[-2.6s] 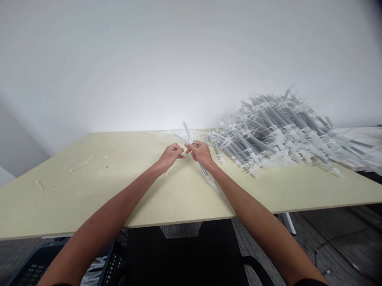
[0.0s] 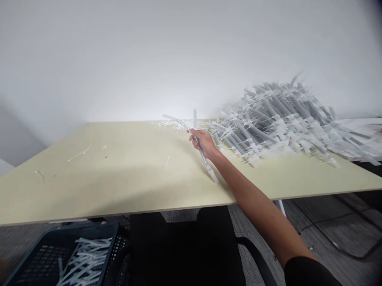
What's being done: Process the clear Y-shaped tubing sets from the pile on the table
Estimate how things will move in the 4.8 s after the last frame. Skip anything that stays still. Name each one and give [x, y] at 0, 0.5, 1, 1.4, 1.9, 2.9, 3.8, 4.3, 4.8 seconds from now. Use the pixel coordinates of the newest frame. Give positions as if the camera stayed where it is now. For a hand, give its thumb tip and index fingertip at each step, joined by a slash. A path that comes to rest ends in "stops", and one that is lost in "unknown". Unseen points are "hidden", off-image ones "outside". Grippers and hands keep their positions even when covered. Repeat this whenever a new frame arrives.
clear Y-shaped tubing set: [198, 143] [197, 144] [197, 142] [198, 142] [198, 142] [200, 138] [190, 144] stops
white zip tie: [167, 162] [167, 162] [167, 162] hidden hidden [167, 164] [177, 139] stops
right hand: [192, 130]/[190, 133] [191, 131]/[189, 135] [194, 129]/[189, 133] [193, 130]/[189, 132] [195, 127]/[191, 134] [196, 129]/[202, 121] [187, 133]/[191, 127] [187, 136]/[187, 135] [191, 130]/[188, 135]

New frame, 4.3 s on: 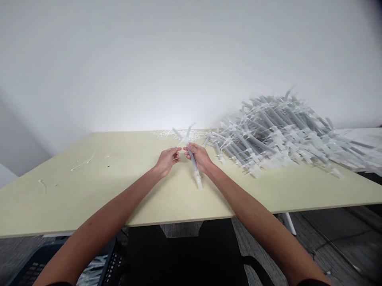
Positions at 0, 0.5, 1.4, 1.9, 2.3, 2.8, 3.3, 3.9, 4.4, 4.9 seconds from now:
left hand: [178, 148]/[181, 150] [177, 147]/[180, 149] [183, 149]/[184, 153] [182, 148]/[181, 153] [180, 151]/[179, 154] [180, 150]/[177, 154] [183, 146]/[186, 154] [183, 144]/[185, 154] [185, 145]/[189, 150] [185, 145]/[189, 151]
right hand: [187, 146]/[188, 144] [192, 140]/[189, 144] [185, 145]/[187, 149] [182, 149]/[187, 147] [183, 146]/[186, 147] [187, 143]/[189, 146] [186, 142]/[180, 146] [188, 140]/[181, 143] stops

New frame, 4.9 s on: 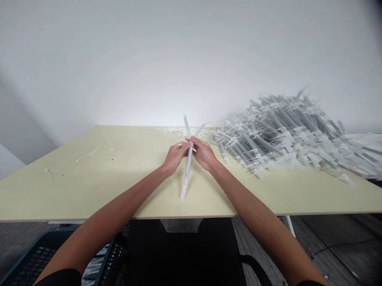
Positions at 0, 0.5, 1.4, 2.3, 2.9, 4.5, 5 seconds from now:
clear Y-shaped tubing set: [190, 153] [189, 154] [188, 154] [193, 155] [193, 156] [209, 138] [203, 132]
white zip tie: hidden hidden hidden hidden hidden [193, 137] [188, 151]
left hand: [190, 142]/[194, 148] [186, 144]/[185, 155] [191, 143]/[195, 149] [185, 142]/[183, 149] [185, 144]/[181, 152] [190, 138]/[192, 139] [183, 148]/[186, 152]
right hand: [193, 137]/[188, 140] [191, 140]/[189, 145] [193, 139]/[192, 145] [189, 148]/[188, 153] [187, 150]/[190, 158] [210, 129]/[204, 127] [196, 140]/[194, 138]

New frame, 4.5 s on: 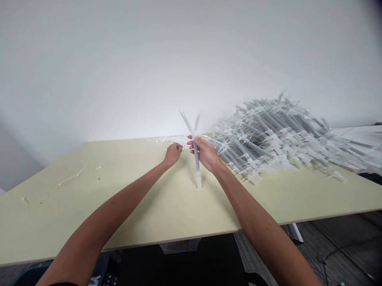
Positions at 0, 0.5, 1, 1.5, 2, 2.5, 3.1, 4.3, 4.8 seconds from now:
clear Y-shaped tubing set: [196, 148] [190, 142] [189, 142] [188, 142] [187, 143] [186, 145] stops
white zip tie: [183, 147] [178, 163] [180, 163] [183, 167] [182, 166] [181, 166] [179, 167] stops
left hand: [180, 149]/[182, 149] [172, 160]/[176, 163] [177, 160]/[177, 168] [187, 170]/[183, 171] [181, 166]/[180, 171] [178, 167]/[181, 170] [177, 166]/[178, 170] [176, 166]/[176, 169] [176, 166]/[175, 169]
right hand: [197, 139]/[190, 137] [184, 151]/[182, 149] [182, 158]/[186, 164] [181, 159]/[185, 164] [180, 160]/[182, 164] [180, 167]/[181, 165] stops

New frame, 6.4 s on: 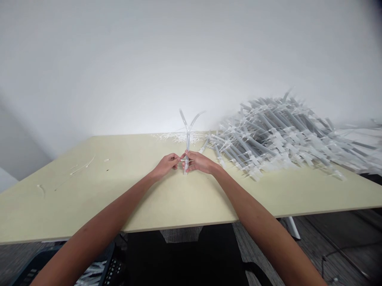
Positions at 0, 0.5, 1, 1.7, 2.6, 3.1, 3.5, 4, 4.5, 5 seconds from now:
right hand: [187, 151]/[183, 159] [186, 152]/[181, 159] [183, 158]/[182, 160] [184, 159]/[183, 162] [185, 158]/[181, 159] [185, 162]/[181, 159] [183, 160]/[181, 162] [181, 157]/[182, 159] [182, 154]/[182, 155] [183, 153]/[181, 154]

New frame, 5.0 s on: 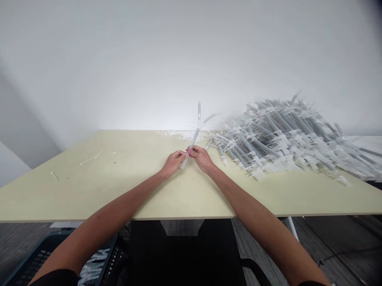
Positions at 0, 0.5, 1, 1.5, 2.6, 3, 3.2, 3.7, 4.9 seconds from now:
clear Y-shaped tubing set: [195, 137] [195, 137] [201, 132] [203, 132] [202, 134] [200, 134] [200, 133] [197, 134] [195, 134]
white zip tie: [186, 155] [187, 155] [192, 148] hidden hidden hidden hidden hidden hidden
white zip tie: hidden hidden hidden hidden [183, 151] [190, 151] [189, 153] [186, 154] [191, 156]
left hand: [187, 154]/[188, 157] [187, 153]/[189, 157] [193, 152]/[191, 146] [195, 152]/[200, 144] [185, 159]/[182, 159] [181, 152]/[188, 150] [182, 152]/[186, 154] [176, 154]/[178, 155] [190, 157]/[188, 161]
right hand: [189, 150]/[187, 150] [190, 148]/[188, 150] [197, 141]/[193, 141] [204, 136]/[200, 136] [197, 146]/[199, 148] [195, 147]/[198, 150] [195, 149]/[196, 148] [196, 153]/[195, 150] [193, 154]/[195, 152]

